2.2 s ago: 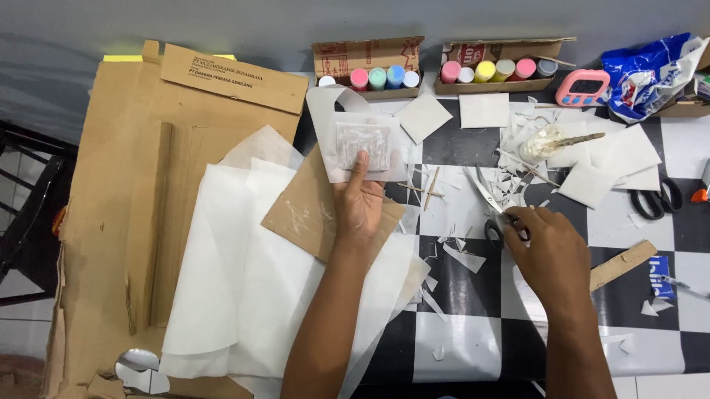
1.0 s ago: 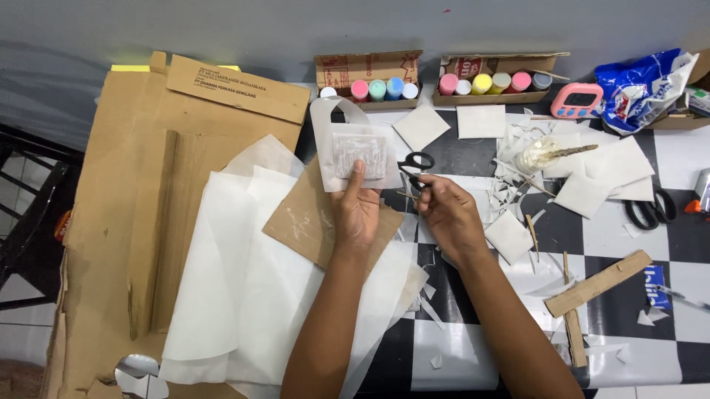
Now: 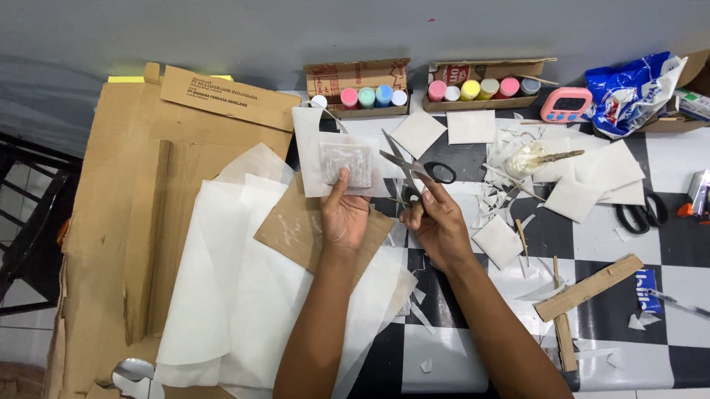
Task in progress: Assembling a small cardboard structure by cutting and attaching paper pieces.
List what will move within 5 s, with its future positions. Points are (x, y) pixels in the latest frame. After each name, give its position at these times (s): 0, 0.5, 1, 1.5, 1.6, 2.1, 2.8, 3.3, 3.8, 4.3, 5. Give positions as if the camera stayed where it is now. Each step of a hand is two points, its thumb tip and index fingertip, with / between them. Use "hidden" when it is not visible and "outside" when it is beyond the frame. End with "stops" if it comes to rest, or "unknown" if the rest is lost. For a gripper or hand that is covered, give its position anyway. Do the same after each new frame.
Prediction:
translucent white paper with a glued cardboard square: (338, 158) (338, 159) (339, 159) (345, 158) (348, 158) (356, 159) (375, 168) (355, 165) (341, 142) (351, 145) (352, 147)
black-handled scissors: (410, 170) (430, 181) (428, 175) (404, 161) (400, 167) (407, 171) (411, 169) (427, 179) (400, 199) (403, 197) (398, 201)
left hand: (341, 166)/(336, 150) (339, 166)/(339, 151) (341, 168)/(340, 153) (350, 172)/(347, 154) (355, 171)/(352, 151) (368, 177)/(358, 151) (386, 191)/(375, 160) (351, 174)/(350, 153) (334, 150)/(324, 131) (345, 150)/(336, 134) (345, 151)/(339, 136)
right hand: (426, 196)/(416, 171) (402, 207)/(402, 174) (428, 200)/(404, 170) (437, 189)/(416, 170) (440, 187)/(412, 172) (402, 202)/(413, 164) (415, 215)/(412, 170) (404, 205)/(413, 184) (388, 229)/(388, 196) (389, 227)/(390, 195) (386, 233)/(387, 203)

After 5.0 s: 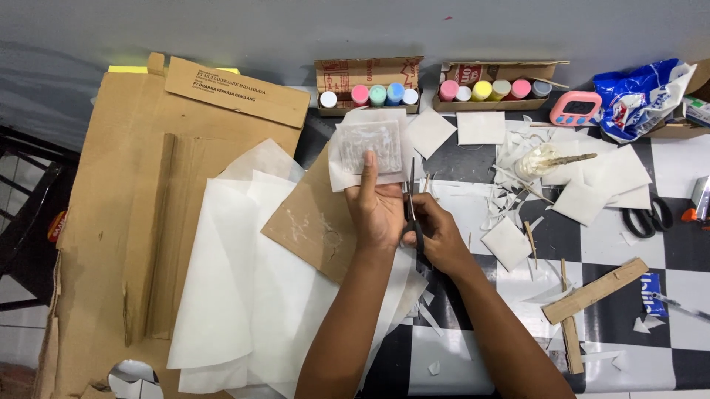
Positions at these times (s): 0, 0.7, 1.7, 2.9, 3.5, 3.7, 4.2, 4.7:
translucent white paper with a glued cardboard square: (369, 146) (368, 147) (374, 147) (383, 151) (381, 151) (378, 150) (375, 149) (393, 152)
black-handled scissors: (412, 203) (411, 198) (417, 192) (424, 189) (424, 187) (428, 185) (419, 196) (435, 191)
left hand: (363, 151)/(355, 136) (362, 153)/(353, 134) (365, 154)/(360, 135) (380, 154)/(379, 136) (376, 156)/(375, 140) (372, 158)/(361, 136) (370, 158)/(360, 136) (396, 159)/(385, 135)
right hand: (399, 235)/(399, 204) (396, 227)/(397, 200) (401, 225)/(405, 199) (407, 221)/(412, 196) (407, 219)/(411, 196) (411, 217)/(412, 194) (409, 231)/(405, 201) (421, 225)/(418, 195)

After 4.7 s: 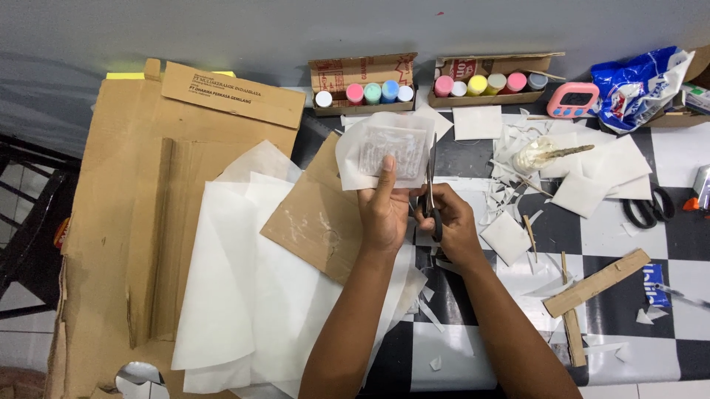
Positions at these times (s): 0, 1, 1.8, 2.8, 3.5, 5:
translucent white paper with a glued cardboard square: (386, 150) (358, 144) (368, 145) (367, 145) (372, 146) (388, 148)
black-handled scissors: (430, 187) (411, 199) (418, 194) (415, 190) (421, 188) (431, 181)
left hand: (389, 157)/(378, 133) (359, 155)/(344, 139) (370, 156)/(357, 138) (366, 157)/(358, 141) (373, 160)/(362, 143) (391, 156)/(384, 139)
right hand: (417, 222)/(414, 192) (404, 233)/(395, 204) (403, 229)/(401, 197) (402, 224)/(403, 196) (406, 224)/(406, 194) (408, 212)/(412, 180)

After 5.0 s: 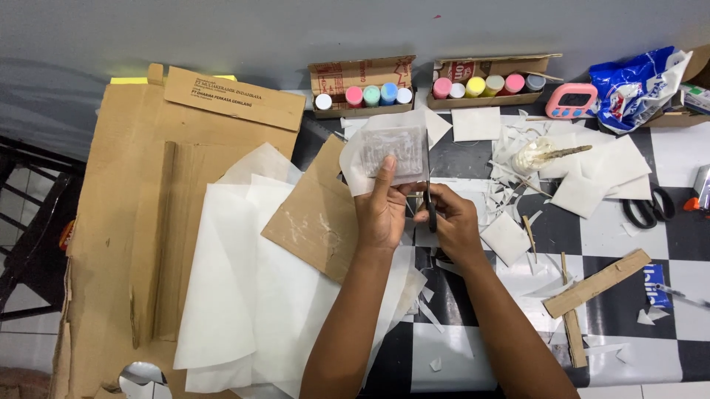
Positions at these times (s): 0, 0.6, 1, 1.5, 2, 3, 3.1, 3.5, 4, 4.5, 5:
translucent white paper with a glued cardboard square: (386, 151) (391, 152) (395, 154) (400, 155) (403, 156) (394, 168) (397, 171) (412, 169) (409, 170) (412, 163) (407, 163)
black-handled scissors: (428, 183) (435, 182) (435, 180) (442, 178) (455, 170) (433, 203) (433, 203) (433, 203) (433, 203) hidden hidden
left hand: (389, 159)/(383, 142) (395, 161)/(385, 139) (397, 163)/(387, 142) (403, 164)/(394, 143) (409, 167)/(393, 144) (396, 200)/(394, 175) (401, 206)/(401, 182) (410, 203)/(408, 180) (410, 209)/(410, 183) (407, 202)/(411, 169) (404, 200)/(405, 171)
right hand: (406, 214)/(411, 182) (414, 211)/(418, 183) (417, 209)/(422, 183) (421, 205)/(425, 183) (429, 193)/(442, 167) (438, 200)/(438, 193) (430, 202)/(434, 190) (425, 201)/(435, 185) (422, 203)/(431, 192) (417, 205)/(431, 193) (419, 201)/(440, 185)

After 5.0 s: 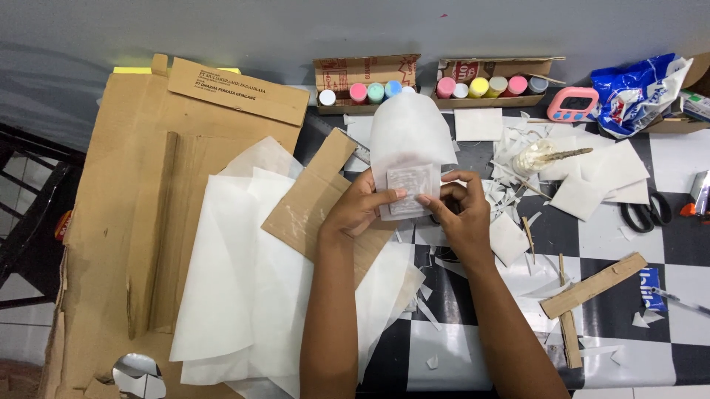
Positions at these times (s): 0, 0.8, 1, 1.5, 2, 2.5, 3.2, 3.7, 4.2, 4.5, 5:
translucent white paper with a glued cardboard square: (410, 158) (410, 160) (409, 159) (408, 161) (411, 163) (410, 163) (409, 165) (395, 153) (392, 153) (387, 151) (382, 147)
left hand: (406, 195)/(408, 167) (397, 169)/(409, 163) (407, 187)/(410, 166) (404, 187)/(407, 165) (408, 197)/(409, 169) (405, 192)/(408, 170) (405, 194)/(407, 171) (391, 186)/(390, 163) (390, 184)/(389, 159) (382, 181)/(379, 154) (381, 180)/(377, 153)
right hand: (421, 197)/(443, 181) (420, 197)/(440, 178) (417, 201)/(445, 178) (415, 205)/(436, 179) (425, 197)/(437, 181) (431, 194)/(439, 180) (423, 201)/(440, 177) (440, 222)/(447, 208) (446, 223)/(452, 200) (451, 228)/(452, 205) (435, 237)/(437, 200)

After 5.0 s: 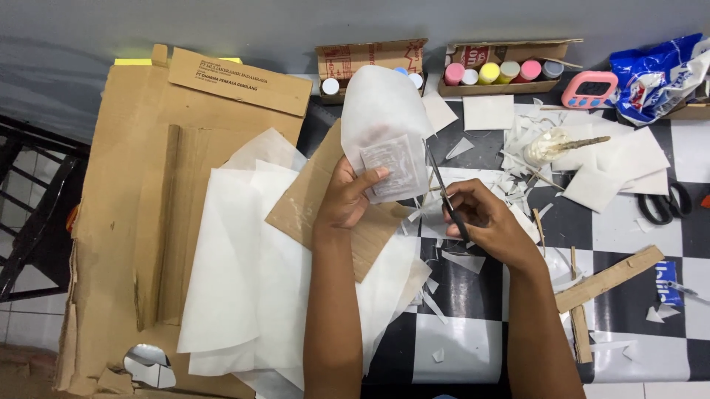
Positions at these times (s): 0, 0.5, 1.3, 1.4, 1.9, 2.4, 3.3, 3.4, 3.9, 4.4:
translucent white paper with a glued cardboard square: (387, 137) (409, 141) stops
black-handled scissors: (444, 192) (447, 183) (447, 181) (447, 181) (446, 179) stops
left hand: (386, 171)/(382, 143) (407, 180)/(405, 148) (407, 184)/(408, 150) stops
right hand: (442, 230)/(444, 191) (441, 217)/(446, 182) (442, 217)/(445, 184) (442, 215)/(445, 183) (440, 211)/(444, 181) stops

